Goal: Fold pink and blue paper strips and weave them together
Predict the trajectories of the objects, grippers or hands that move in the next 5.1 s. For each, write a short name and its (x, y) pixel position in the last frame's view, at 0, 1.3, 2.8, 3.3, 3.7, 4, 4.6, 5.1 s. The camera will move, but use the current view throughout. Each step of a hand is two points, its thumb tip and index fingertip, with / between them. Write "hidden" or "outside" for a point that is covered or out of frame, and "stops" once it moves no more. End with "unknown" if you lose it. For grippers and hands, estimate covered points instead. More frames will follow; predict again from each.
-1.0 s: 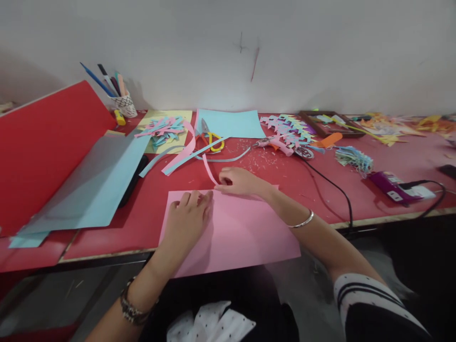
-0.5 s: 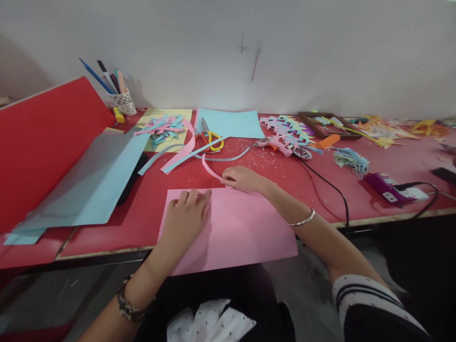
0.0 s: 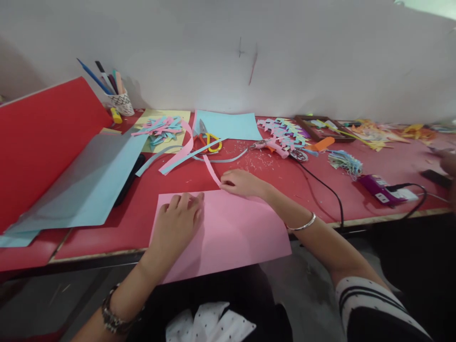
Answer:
large pink paper sheet: (219, 231) (210, 233) (202, 236) stops
left hand: (198, 209)/(201, 195) (187, 212)/(192, 197) (175, 215)/(180, 200) stops
right hand: (220, 186)/(228, 190) (218, 183)/(227, 187) (225, 184)/(231, 189) (228, 188)/(237, 190) (229, 185)/(237, 187) (232, 186)/(241, 187) (234, 190)/(242, 192) (235, 185)/(244, 187)

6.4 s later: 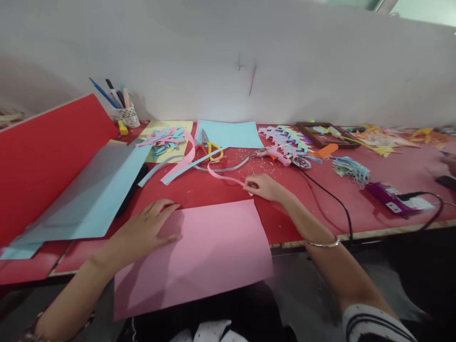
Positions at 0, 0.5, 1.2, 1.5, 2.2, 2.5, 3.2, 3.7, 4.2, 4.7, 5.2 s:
large pink paper sheet: (196, 255) (185, 230) (105, 191) (108, 188) stops
thin curled pink paper strip: (221, 177) (217, 181) (210, 189) (209, 184) (216, 180) stops
wider pink paper strip: (189, 158) (189, 158) (189, 158) (189, 156) (237, 186) (232, 222) (242, 205) (222, 213) (218, 214) stops
left hand: (178, 233)/(178, 209) (152, 203)/(149, 212) (156, 163)/(152, 156) (182, 163)/(181, 163) (195, 195)/(199, 199) (199, 220)/(201, 225) (194, 233)/(198, 230) (187, 230)/(190, 234) (187, 227)/(180, 236) (186, 225)/(178, 235) (182, 232)/(193, 227)

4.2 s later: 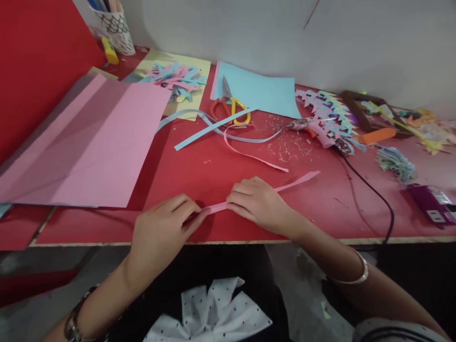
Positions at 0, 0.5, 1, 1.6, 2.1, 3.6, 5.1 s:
left hand: (206, 210)/(195, 216) (205, 207)/(193, 215) (199, 215)/(210, 209) (207, 206)/(204, 211) (199, 203)/(188, 214) (197, 201)/(183, 214) (192, 204)/(190, 202)

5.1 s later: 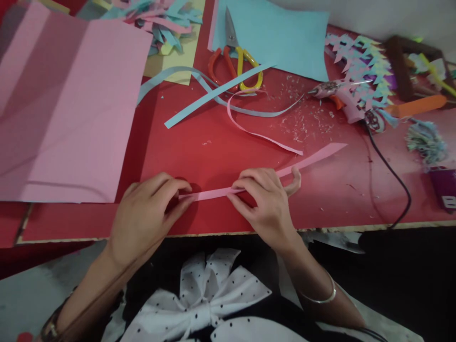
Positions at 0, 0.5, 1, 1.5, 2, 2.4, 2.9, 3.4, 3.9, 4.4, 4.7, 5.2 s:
wider pink paper strip: (256, 181) (262, 188) (258, 190) (257, 185) (256, 184) (252, 186) (250, 187) (256, 189) (252, 188) (239, 192) stops
left hand: (191, 195)/(188, 190) (215, 198)/(217, 196) (224, 200)/(227, 196) (226, 188)/(210, 197) (223, 186)/(210, 193) (210, 191)/(198, 197) (195, 198)/(188, 198) (211, 199)/(214, 194) (205, 196)/(192, 202) (230, 195)/(224, 197) (223, 194)/(216, 199) (239, 192)/(230, 200)
right hand: (231, 187)/(234, 193) (238, 197)/(233, 197) (244, 198)/(239, 196) (241, 183)/(246, 190) (241, 180)/(245, 188) (244, 180)/(250, 188) (264, 179)/(268, 185) (239, 194)/(237, 198) (254, 184)/(258, 190) (244, 191)/(244, 195) (263, 190)/(259, 197) (274, 191)/(269, 197)

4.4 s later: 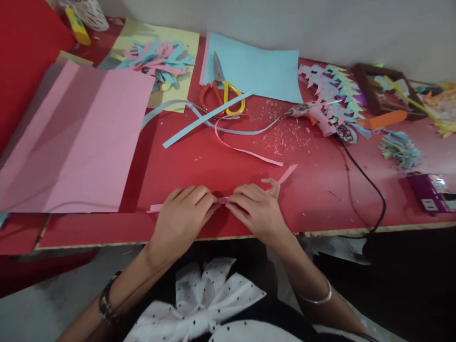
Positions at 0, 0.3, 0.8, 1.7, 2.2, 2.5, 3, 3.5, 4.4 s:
wider pink paper strip: (225, 200) (223, 201) (226, 201) (210, 201) (210, 201) (209, 201) (210, 200) (212, 199) (218, 199)
left hand: (216, 203)/(213, 205) (210, 203)/(205, 207) (225, 200)/(218, 208) (238, 194)/(229, 200) (237, 194)/(229, 201) (237, 194)/(229, 201) (235, 194)/(226, 200) (234, 194)/(226, 199) (199, 196)/(196, 199)
right hand: (229, 199)/(231, 203) (245, 198)/(244, 205) (256, 198)/(254, 204) (269, 192)/(270, 200) (271, 191)/(274, 199) (280, 192)/(282, 198) (286, 190)/(286, 195) (254, 208)/(245, 201) (249, 215)/(243, 197)

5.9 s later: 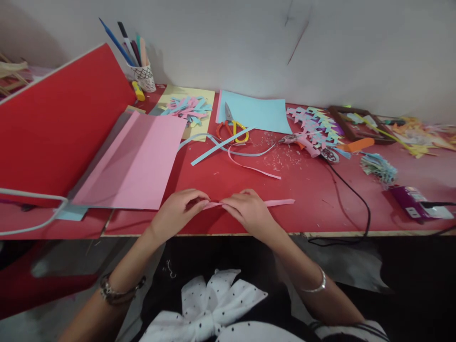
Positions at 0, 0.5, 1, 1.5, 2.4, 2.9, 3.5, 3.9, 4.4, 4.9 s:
wider pink paper strip: (227, 203) (236, 198) (241, 177) (245, 177) (244, 186) (242, 187) (237, 185) (237, 186) (243, 191) (301, 211)
left hand: (209, 201)/(210, 203) (222, 196)/(215, 207) (215, 172)/(207, 185) (227, 175)/(222, 185) (229, 181)/(221, 190) (234, 183)/(222, 196) (231, 187)/(223, 201) (222, 189)/(213, 203) (204, 195)/(193, 210) (243, 205)/(230, 218)
right hand: (222, 206)/(221, 208) (230, 195)/(243, 212) (239, 175)/(241, 187) (234, 179)/(239, 189) (237, 187)/(240, 196) (243, 189)/(246, 194) (247, 186)/(246, 190) (260, 185)/(260, 189) (289, 185)/(292, 190) (267, 212)/(251, 204)

